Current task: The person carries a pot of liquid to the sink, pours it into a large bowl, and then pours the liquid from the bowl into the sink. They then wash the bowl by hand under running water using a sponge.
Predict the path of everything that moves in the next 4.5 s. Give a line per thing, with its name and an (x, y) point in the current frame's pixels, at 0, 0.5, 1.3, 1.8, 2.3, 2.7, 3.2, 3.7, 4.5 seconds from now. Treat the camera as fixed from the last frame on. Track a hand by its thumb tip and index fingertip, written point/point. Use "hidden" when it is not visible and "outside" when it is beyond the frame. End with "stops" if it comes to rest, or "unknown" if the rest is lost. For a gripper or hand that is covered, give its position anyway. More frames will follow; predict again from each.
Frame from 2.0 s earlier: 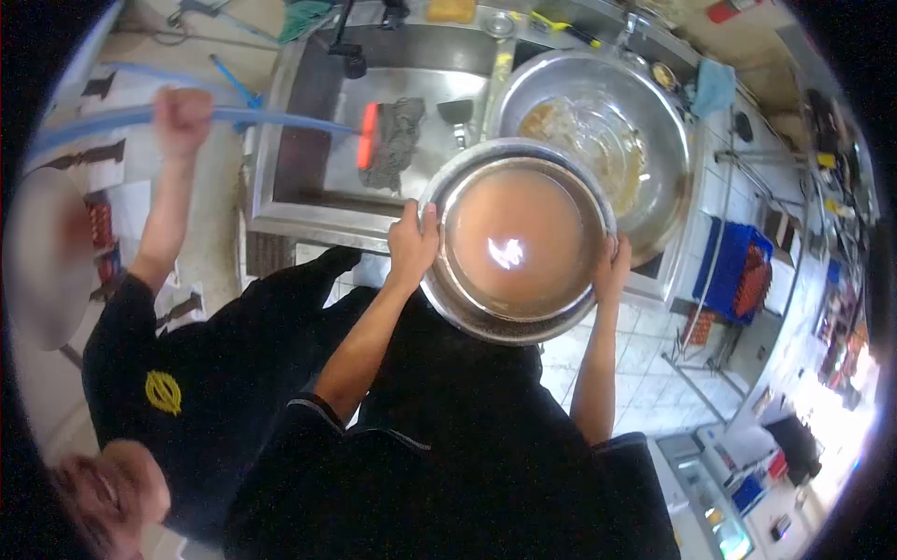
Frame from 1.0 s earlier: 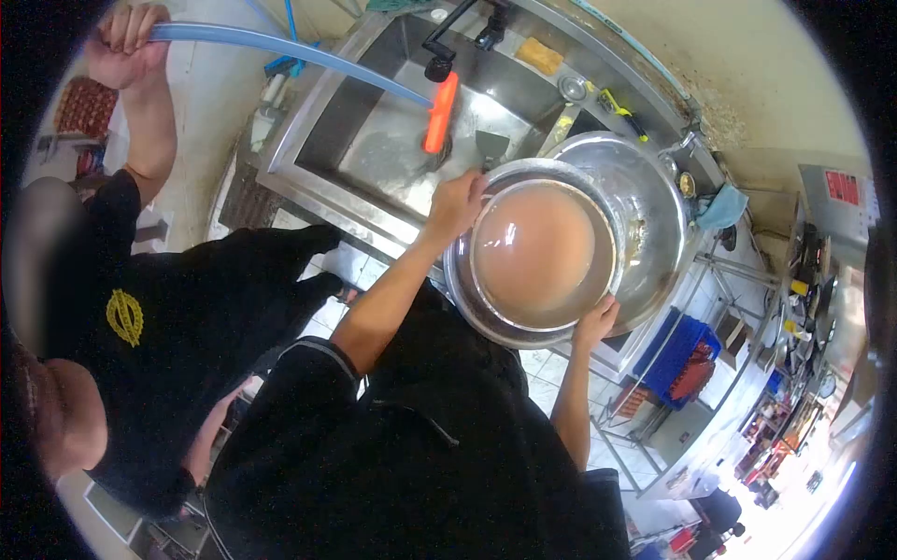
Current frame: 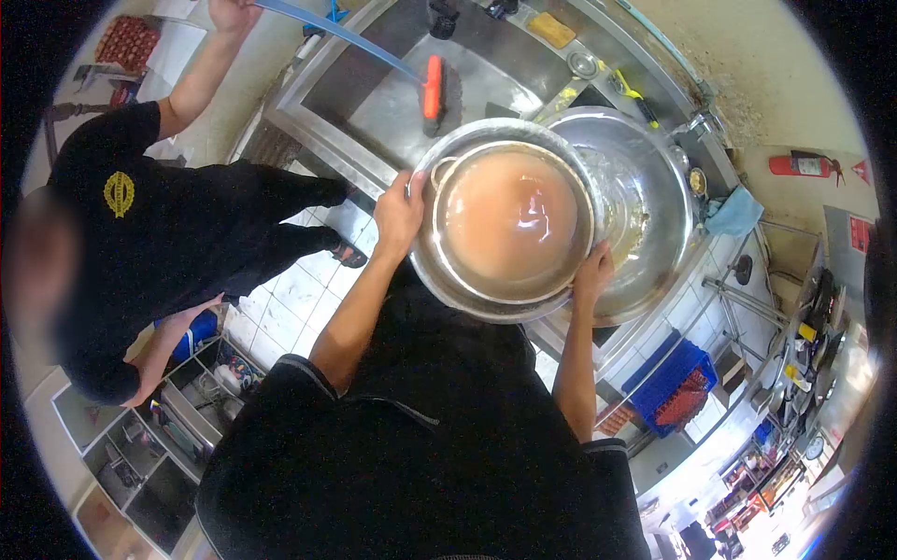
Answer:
round metal mesh strainer with handles: (513, 223) (513, 219) (510, 228) (555, 228) (618, 193) (561, 212) (585, 219) (661, 243) (622, 212)
left hand: (422, 173)/(415, 179) (425, 165)/(419, 169) (450, 186)/(441, 152) (443, 173)/(432, 148) (443, 173)/(432, 147) (439, 171)/(430, 146) (441, 172)/(430, 147) (443, 172)/(428, 147) (433, 165)/(422, 156)
right hand: (603, 241)/(590, 249) (603, 239)/(595, 242) (574, 250)/(587, 262) (619, 281)/(632, 270) (663, 295)/(672, 294) (626, 263)/(634, 255) (654, 278)/(663, 272) (680, 292)/(681, 301) (587, 264)/(582, 272)

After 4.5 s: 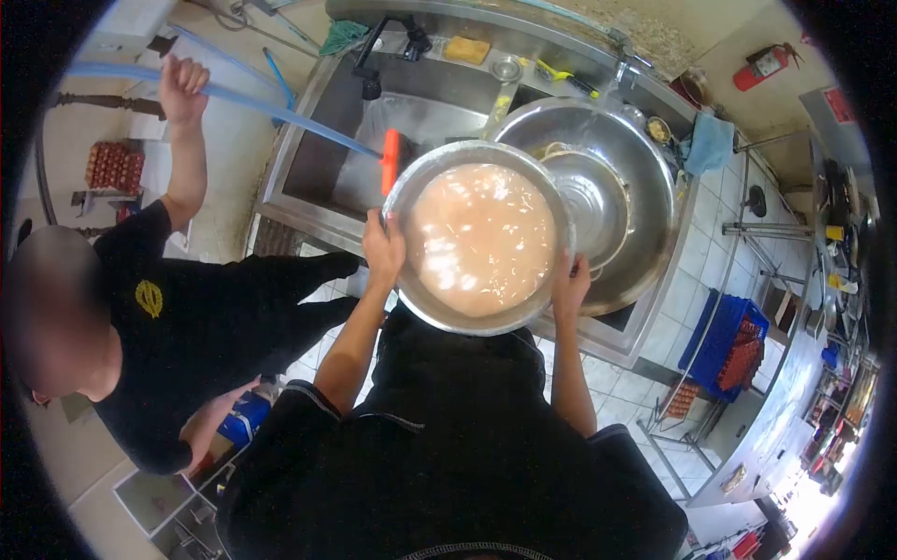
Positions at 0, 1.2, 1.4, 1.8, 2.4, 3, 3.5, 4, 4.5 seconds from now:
medium steel mixing bowl: (478, 237) (438, 213) (435, 210) (433, 214) (450, 228) (461, 225) (466, 219) (464, 211) (468, 212)
left hand: (390, 214)/(381, 209) (369, 214)/(362, 213) (374, 216)/(364, 217) (381, 224)/(368, 223) (384, 226)/(367, 214) (395, 222)/(375, 208) (397, 223)/(381, 207) (398, 223)/(377, 215) (403, 229)/(373, 223)
right hand: (566, 253)/(566, 263) (529, 204)/(534, 230) (516, 192)/(522, 215) (503, 189)/(519, 220) (547, 241)/(540, 249) (543, 250)/(561, 260) (546, 247)/(562, 261) (535, 217)/(574, 209) (548, 195)/(563, 192)

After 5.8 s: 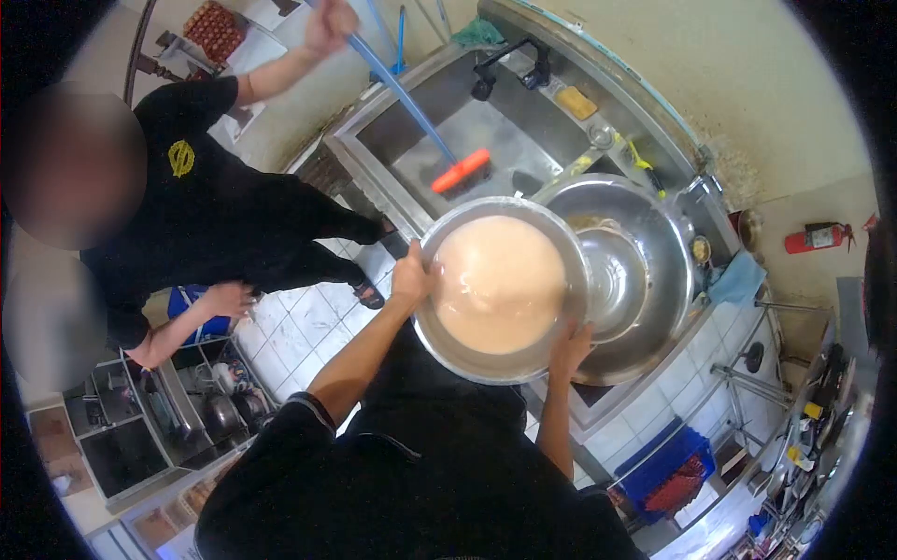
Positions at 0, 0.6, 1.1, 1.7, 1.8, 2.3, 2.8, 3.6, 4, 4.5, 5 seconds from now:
medium steel mixing bowl: (502, 288) (515, 330) (531, 320) (523, 344) (526, 351) (522, 352) (518, 345) (519, 340) (530, 335) (528, 334) (535, 324)
left hand: (435, 267)/(417, 247) (432, 298)/(430, 280) (367, 350)/(366, 352) (456, 354)/(437, 346) (455, 355)/(437, 347) (451, 365)/(432, 351) (447, 362)/(429, 347) (456, 347)/(442, 332) (459, 338)/(445, 321) (457, 335)/(443, 321) (460, 311)/(446, 289)
right hand: (571, 318)/(586, 317) (572, 372)/(582, 375) (575, 374)/(591, 380) (573, 386)/(588, 388) (573, 391)/(585, 393) (575, 391)/(589, 389) (574, 381)/(589, 378) (568, 385)/(576, 388) (571, 382)/(592, 385) (605, 338)/(626, 334) (598, 303)/(620, 301)

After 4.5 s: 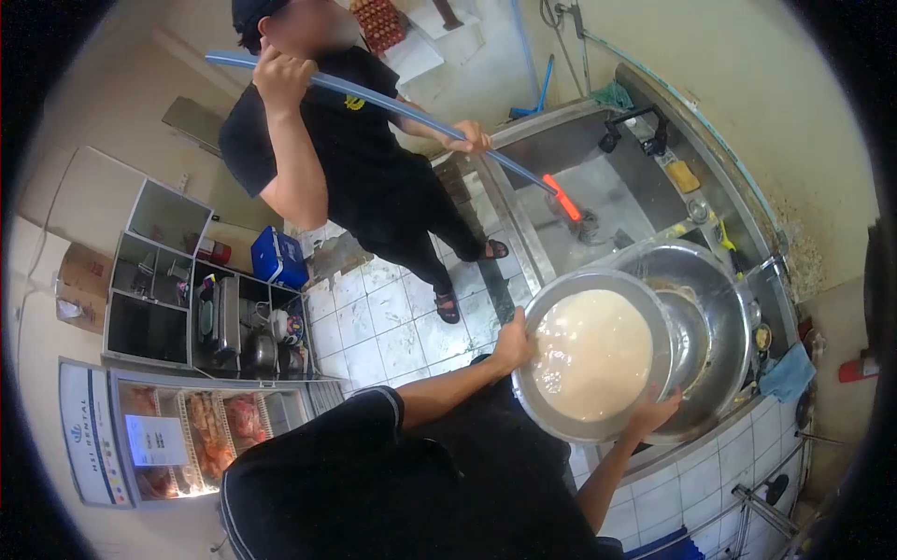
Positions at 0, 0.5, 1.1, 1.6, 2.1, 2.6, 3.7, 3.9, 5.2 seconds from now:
medium steel mixing bowl: (593, 356) (601, 351) (611, 356) (605, 354) (593, 341) (571, 291) (581, 208) (581, 205) (579, 198)
left hand: (530, 335)/(523, 318) (539, 317)/(534, 295) (578, 301)/(570, 284) (574, 296)/(564, 280) (549, 294)/(538, 276) (526, 242)/(523, 225) (536, 205)/(532, 208) (540, 215)/(537, 219) (525, 203)/(537, 199)
right hand: (659, 384)/(678, 386) (662, 348)/(680, 355) (676, 370)/(680, 381) (672, 380)/(679, 385) (658, 388)/(651, 399) (627, 340)/(619, 353) (600, 175)/(601, 176) (590, 148)/(591, 151) (610, 204)/(616, 211)

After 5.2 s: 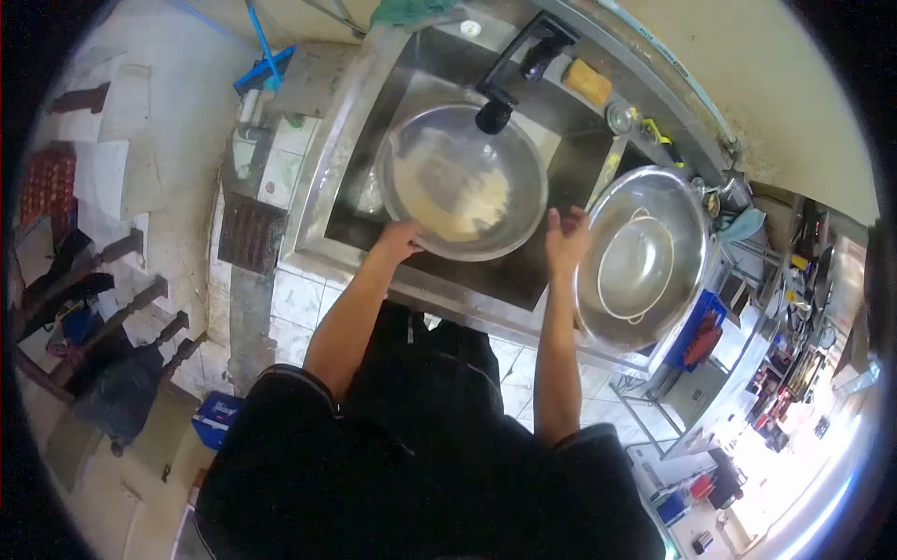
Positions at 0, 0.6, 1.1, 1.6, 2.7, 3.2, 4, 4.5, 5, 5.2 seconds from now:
medium steel mixing bowl: (462, 182) (456, 169) (456, 169) (454, 168) (447, 172) (447, 176) (446, 176) (450, 172) (500, 184) (507, 189)
left hand: (418, 252)/(423, 231) (435, 137)/(441, 139) (453, 135)/(466, 138) (433, 164)/(431, 139) (417, 178)/(414, 166) (426, 176)/(439, 161) (431, 205)/(438, 189) (440, 217)/(451, 200) (451, 197)/(440, 186) (466, 215)/(457, 203)
right hand: (551, 215)/(559, 215) (449, 118)/(439, 115) (452, 143)/(450, 136) (502, 197)/(525, 191) (501, 200)/(516, 192) (501, 201)/(514, 194) (500, 200)/(514, 193) (502, 199)/(510, 189) (493, 217)/(494, 210) (475, 224)/(475, 223)

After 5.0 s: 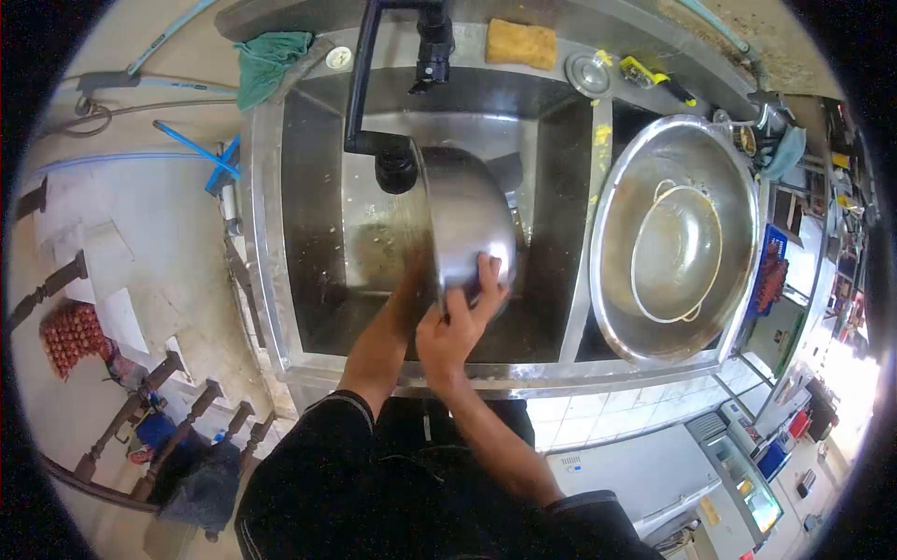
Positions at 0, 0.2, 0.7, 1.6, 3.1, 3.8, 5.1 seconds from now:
medium steel mixing bowl: (465, 228) (472, 236) (545, 237) (439, 231) (429, 224) (431, 218) (420, 216)
left hand: (432, 246)/(419, 234) (454, 264)/(443, 249) (530, 235)/(517, 212) (455, 281)/(458, 252) (451, 217)/(454, 197) (426, 263)/(444, 247) (371, 284)/(365, 269)
right hand: (447, 302)/(444, 294) (419, 327)/(417, 328) (457, 379)/(451, 376) (510, 248)/(512, 241) (504, 217)/(526, 204) (506, 226)/(521, 214) (488, 227)/(504, 216)

